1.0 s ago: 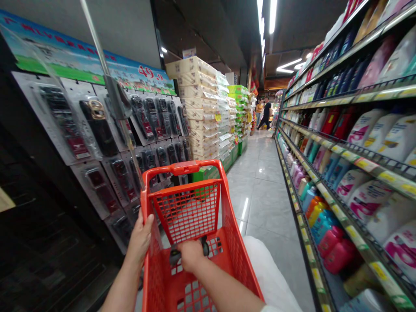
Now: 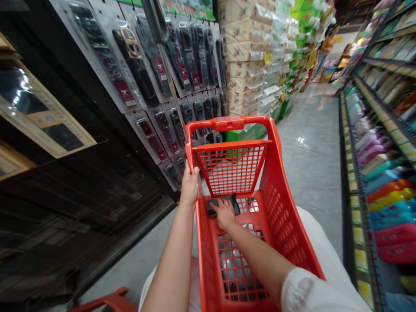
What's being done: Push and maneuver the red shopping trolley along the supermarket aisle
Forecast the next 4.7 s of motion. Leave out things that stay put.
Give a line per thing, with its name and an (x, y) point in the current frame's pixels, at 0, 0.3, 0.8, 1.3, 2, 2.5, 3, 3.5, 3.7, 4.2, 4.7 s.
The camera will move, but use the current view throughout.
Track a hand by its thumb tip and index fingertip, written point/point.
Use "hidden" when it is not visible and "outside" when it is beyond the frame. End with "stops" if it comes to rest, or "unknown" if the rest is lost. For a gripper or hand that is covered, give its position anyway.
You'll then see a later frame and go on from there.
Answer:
dark gray cleaning cloth: (223, 205) (237, 204) (222, 208) (250, 207) (226, 212) (250, 199) (235, 221) (245, 213) (245, 223) (229, 206) (232, 245)
right hand: (219, 212)/(211, 203) (233, 207)/(227, 199) (215, 214)/(208, 208) (244, 215)/(238, 200) (221, 219)/(212, 211) (248, 200)/(243, 195) (233, 232)/(224, 216) (238, 222)/(232, 208) (236, 229)/(236, 214) (223, 208)/(219, 201) (228, 266)/(215, 244)

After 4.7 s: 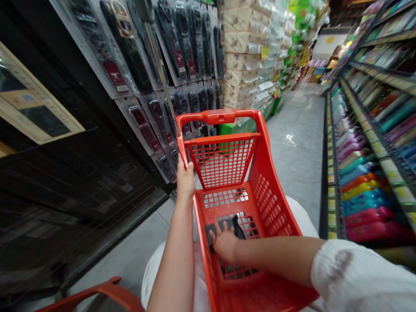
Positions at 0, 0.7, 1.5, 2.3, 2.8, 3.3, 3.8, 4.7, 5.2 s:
dark gray cleaning cloth: (224, 231) (228, 205) (233, 182) (223, 151) (203, 171) (210, 160) (217, 164) (234, 159) (235, 169)
left hand: (192, 161)/(183, 148) (191, 163)/(181, 149) (181, 166)/(178, 155) (179, 147)/(177, 142) (178, 149)/(177, 145) (177, 149)/(176, 144) (176, 149)/(175, 145) (178, 148)/(178, 143) (179, 148)/(179, 144)
right hand: (220, 250)/(209, 231) (225, 214)/(215, 204) (238, 185)/(235, 178) (220, 161)/(223, 149) (200, 177)/(191, 175) (205, 167)/(197, 164) (224, 168)/(214, 162) (239, 168)/(234, 157) unknown

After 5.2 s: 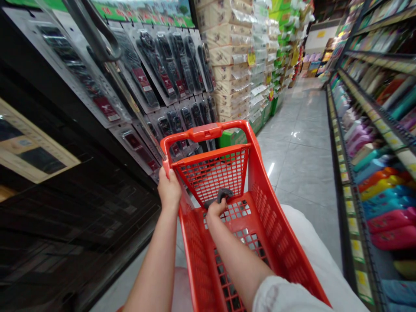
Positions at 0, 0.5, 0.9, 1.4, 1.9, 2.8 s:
dark gray cleaning cloth: (235, 180) (238, 189) (229, 171) (204, 200) (238, 201) (199, 219)

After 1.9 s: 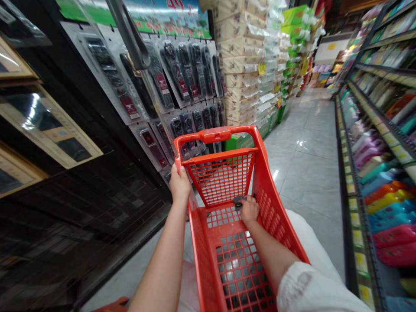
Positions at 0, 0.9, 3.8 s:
dark gray cleaning cloth: (242, 202) (203, 216) (210, 289)
left hand: (182, 167)/(183, 162) (182, 167)/(182, 161) (201, 184)/(199, 176)
right hand: (245, 203)/(238, 202) (202, 220)/(202, 220) (222, 283)/(198, 300)

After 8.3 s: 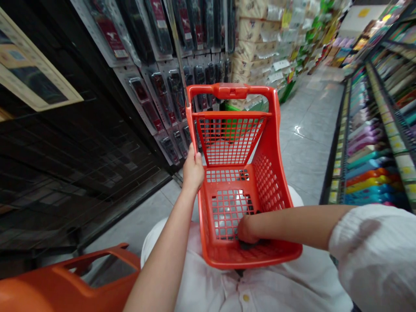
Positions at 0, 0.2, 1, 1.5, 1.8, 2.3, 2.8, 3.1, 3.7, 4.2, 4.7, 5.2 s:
dark gray cleaning cloth: (245, 244) (248, 244) (232, 243) (234, 260) (236, 255) (285, 257) (274, 257) (286, 210) (258, 206) (270, 213) (272, 173) (263, 138)
left hand: (201, 151)/(198, 139) (199, 151)/(196, 140) (199, 152)/(195, 141) (196, 153)/(194, 141) (197, 154)/(193, 141) (195, 153)/(191, 141) (194, 151)/(190, 140) (197, 154)/(182, 143) (197, 156)/(185, 133) stops

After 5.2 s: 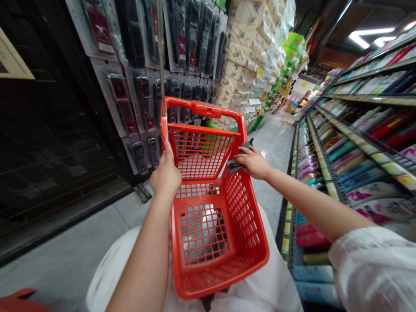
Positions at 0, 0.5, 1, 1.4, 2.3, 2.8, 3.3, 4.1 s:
dark gray cleaning cloth: (240, 159) (245, 198) (237, 151) (246, 206) (241, 148) (225, 173) (221, 209) (241, 154)
right hand: (242, 167)/(234, 165) (253, 208)/(237, 203) (237, 159)/(229, 157) (255, 223)/(236, 213) (228, 164)/(228, 161) (216, 182)/(217, 181) (208, 214)/(207, 209) (232, 166)/(232, 169)

